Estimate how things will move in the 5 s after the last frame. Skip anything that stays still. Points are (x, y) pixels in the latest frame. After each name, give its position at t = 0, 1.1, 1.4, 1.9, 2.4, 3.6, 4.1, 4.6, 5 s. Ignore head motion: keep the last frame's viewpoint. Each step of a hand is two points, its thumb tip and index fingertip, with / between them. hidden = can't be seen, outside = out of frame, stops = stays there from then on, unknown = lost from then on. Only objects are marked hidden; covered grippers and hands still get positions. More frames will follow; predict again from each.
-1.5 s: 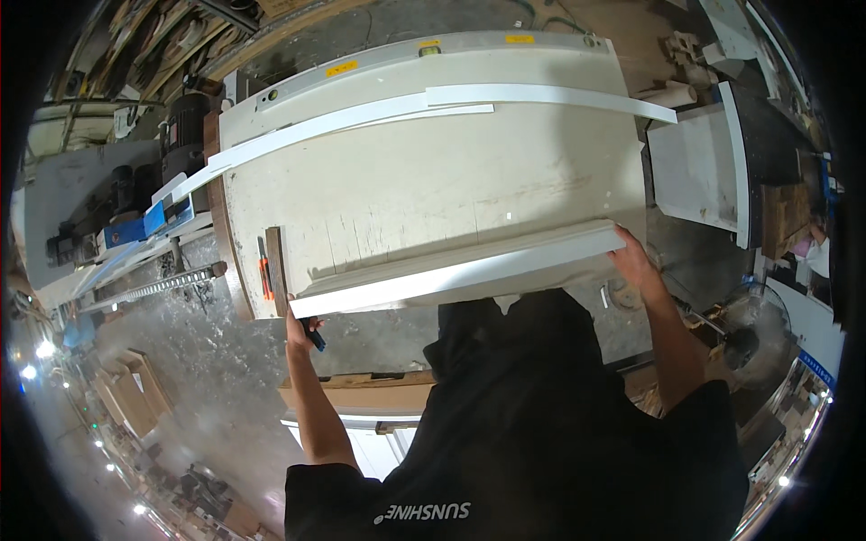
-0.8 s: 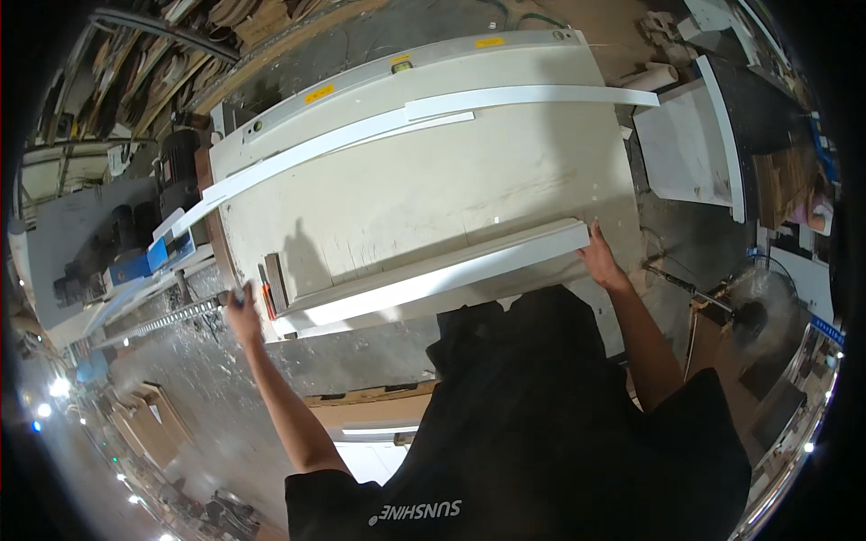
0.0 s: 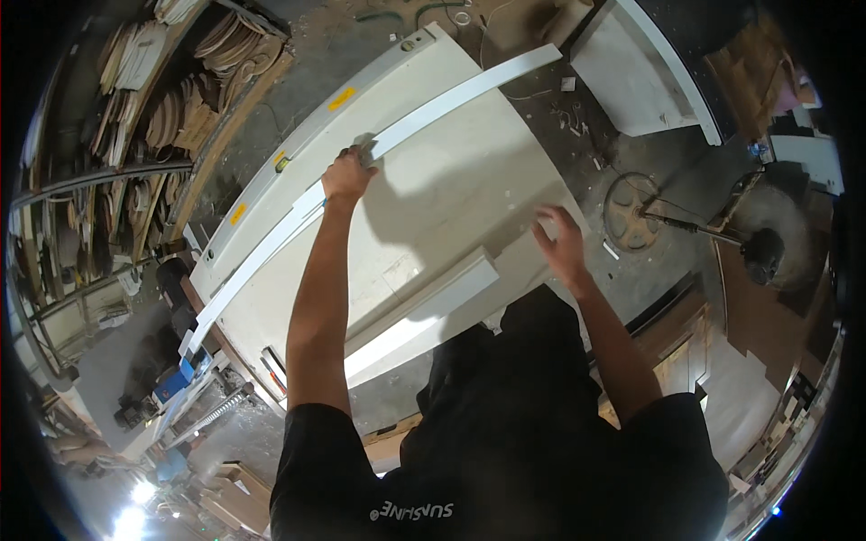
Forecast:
blue utility knife: (364, 153) (253, 271) (243, 283) (364, 274) (363, 267) (540, 119) (528, 99) (535, 117) (533, 119)
bundle of white strips: (426, 115) (404, 226) (404, 226) (428, 214) (459, 200) (497, 183) stops
long white strip: (277, 241) (313, 224) (298, 248) hidden hidden hidden hidden hidden hidden
left hand: (374, 166)/(356, 147) (266, 277)/(251, 262) (256, 290)/(244, 275) (392, 270)/(379, 252) (386, 267)/(374, 243) (547, 123)/(548, 111) (541, 109)/(530, 104) (538, 111)/(544, 115) (535, 111)/(540, 115)
right hand: (536, 224)/(543, 208) (379, 190)/(351, 159) (368, 200)/(346, 189) (536, 150)/(516, 129) (529, 166)/(516, 147) (502, 162)/(502, 156) stops

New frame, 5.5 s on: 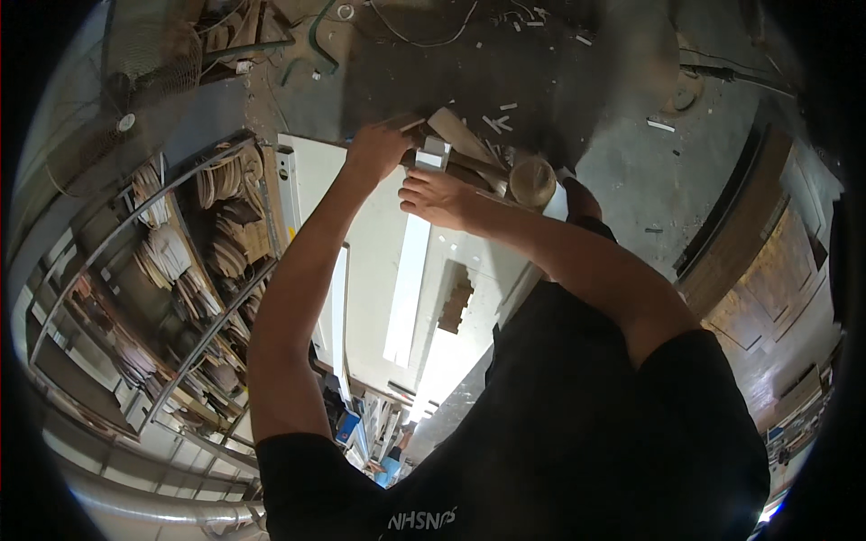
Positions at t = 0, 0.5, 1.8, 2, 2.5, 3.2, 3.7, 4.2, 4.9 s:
blue utility knife: (394, 142) (375, 140) hidden hidden (420, 131) (346, 189) (375, 247) (411, 293) (408, 303)
long white strip: hidden hidden (340, 281) (340, 281) (340, 281) (346, 172) (376, 225) stops
left hand: (397, 148)/(402, 141) (377, 140)/(377, 119) (407, 129)/(412, 110) (407, 126)/(415, 114) (406, 125)/(415, 119) (362, 189)/(335, 175) (395, 241)/(373, 232) (419, 292)/(399, 278) (420, 302)/(399, 291)
right hand: (420, 203)/(417, 199) (429, 177)/(426, 176) (429, 191)/(424, 190) (434, 197)/(423, 188) (428, 191)/(422, 189) (430, 196)/(421, 192) (453, 208)/(427, 192) (442, 199)/(422, 190) (434, 208)/(424, 203)

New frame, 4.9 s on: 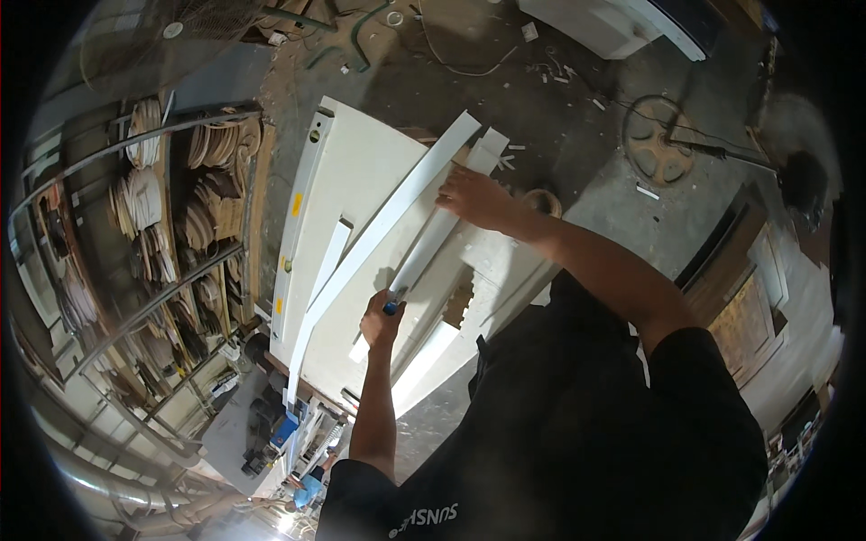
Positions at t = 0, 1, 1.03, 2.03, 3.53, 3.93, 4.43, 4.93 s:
blue utility knife: (392, 304) hidden hidden (442, 119) (402, 291) (360, 323) (357, 356) (357, 360)
long white strip: (375, 230) (375, 230) (375, 230) (375, 230) (424, 247) hidden hidden hidden
left hand: (405, 306)/(385, 290) (453, 122)/(470, 117) (451, 122)/(468, 117) (443, 136)/(437, 121) (412, 289)/(388, 278) (369, 316)/(347, 317) (362, 341)/(364, 350) (363, 347)/(362, 350)
right hand: (452, 210)/(442, 203) (446, 206)/(443, 203) (446, 206)/(443, 204) (446, 206)/(441, 203) (487, 195)/(456, 160) (497, 165)/(506, 104) (492, 158)/(505, 127) (483, 168)/(504, 142)

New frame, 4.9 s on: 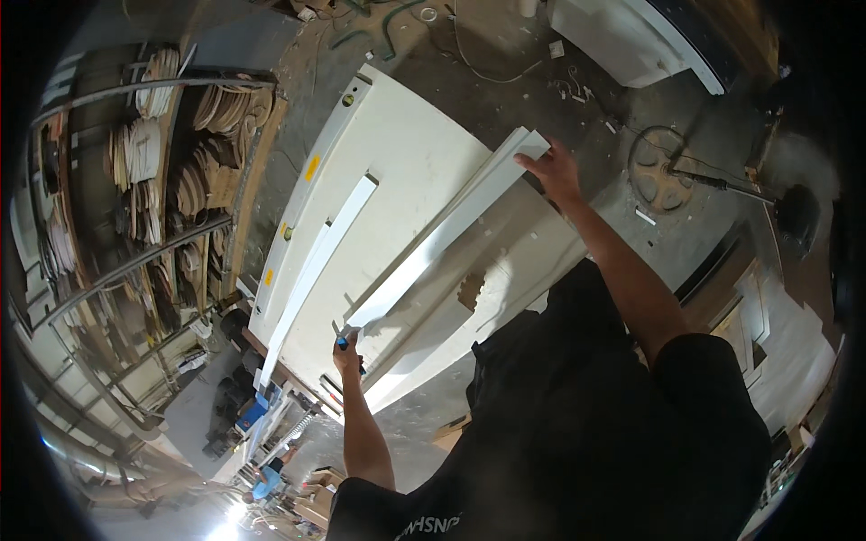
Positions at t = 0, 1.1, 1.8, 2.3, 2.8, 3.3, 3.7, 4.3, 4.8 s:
blue utility knife: (344, 344) (522, 131) (511, 119) (510, 119) (428, 159) (424, 189) stops
bundle of white strips: (440, 235) (446, 227) (446, 226) (446, 226) (440, 231) (438, 243) (434, 243) (410, 300) (397, 291)
left hand: (352, 330)/(349, 334) (528, 146)/(526, 120) (504, 118)/(509, 111) (493, 113)/(501, 113) (431, 167)/(425, 147) (401, 307)/(378, 285) (397, 298)/(382, 282) (380, 348)/(367, 335) (370, 346)/(355, 332)
right hand: (515, 158)/(535, 139) (462, 221)/(459, 190) (464, 223)/(463, 197) (463, 225)/(462, 196) (466, 221)/(459, 196) (485, 189)/(471, 184) (498, 181)/(478, 175) (466, 256)/(436, 247) (409, 315)/(407, 305)

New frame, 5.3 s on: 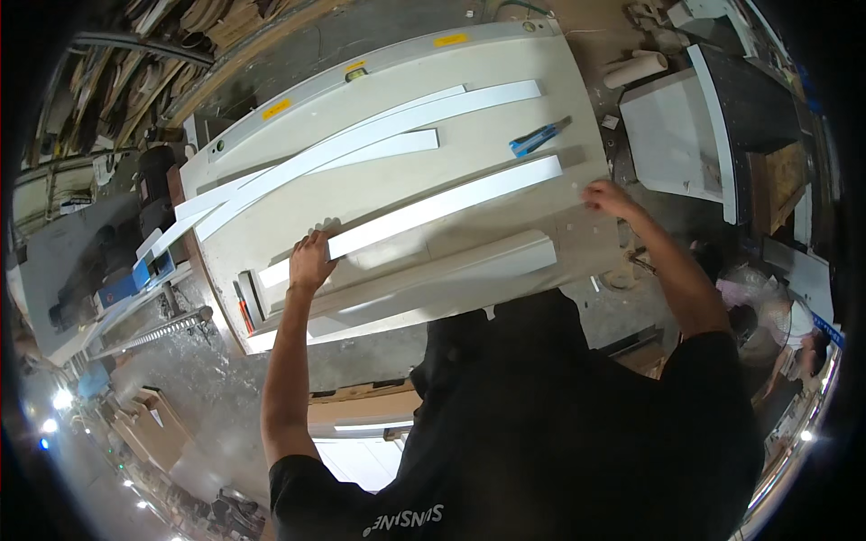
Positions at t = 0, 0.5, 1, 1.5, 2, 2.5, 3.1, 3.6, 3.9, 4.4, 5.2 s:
bundle of white strips: (410, 215) (418, 213) (419, 259) (399, 268) (401, 269) (413, 260) stops
bundle of white strips: (352, 142) (352, 142) (352, 142) (352, 142) (352, 142) (335, 144) (334, 142) (385, 160) (418, 204) (471, 199) (438, 209)
long white strip: hidden hidden hidden hidden hidden (223, 203) (238, 198) (299, 183) (274, 221) stops
left hand: (335, 263)/(328, 235) (394, 234)/(378, 216) (387, 272)/(381, 260) (276, 287)/(263, 301) (270, 286)/(259, 296) (350, 166)/(341, 126) (321, 170)/(317, 137) (363, 180)/(359, 152) (386, 222)/(384, 197) (453, 214)/(450, 188) (379, 243)/(371, 218)
right hand: (579, 193)/(580, 197) (553, 182)/(561, 159) (543, 200)/(534, 189) (549, 204)/(539, 200) (544, 209)/(536, 204) (564, 217)/(555, 210) (567, 227)/(571, 214) (585, 227)/(588, 214) (577, 213)/(591, 179) (577, 211)/(569, 179) (552, 184)/(534, 168)

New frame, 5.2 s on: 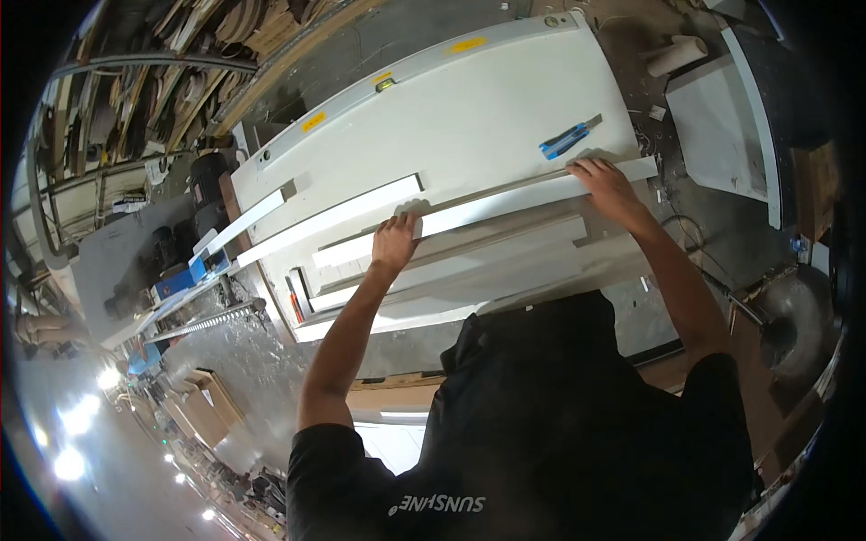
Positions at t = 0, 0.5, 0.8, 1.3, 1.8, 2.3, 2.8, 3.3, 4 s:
bundle of white strips: (480, 208) (470, 212) (485, 209) (490, 200) (485, 206) (475, 214) (491, 207) (493, 203) (527, 204)
long white strip: (321, 220) (326, 219) (343, 200) (483, 212) hidden hidden hidden hidden hidden
left hand: (422, 241)/(414, 217) (353, 221)/(336, 196) (349, 212)/(340, 190) (501, 213)/(495, 185) (520, 208)/(492, 199) (457, 234)/(450, 206) (325, 240)/(302, 235) (350, 231)/(348, 251) (400, 200)/(376, 193)
right hand: (590, 187)/(572, 170) (599, 197)/(591, 167) (603, 202)/(612, 157) (597, 192)/(595, 165) (598, 193)/(595, 160) (615, 187)/(600, 169) (633, 177)/(654, 160) (609, 183)/(630, 167) (644, 187)/(670, 185)

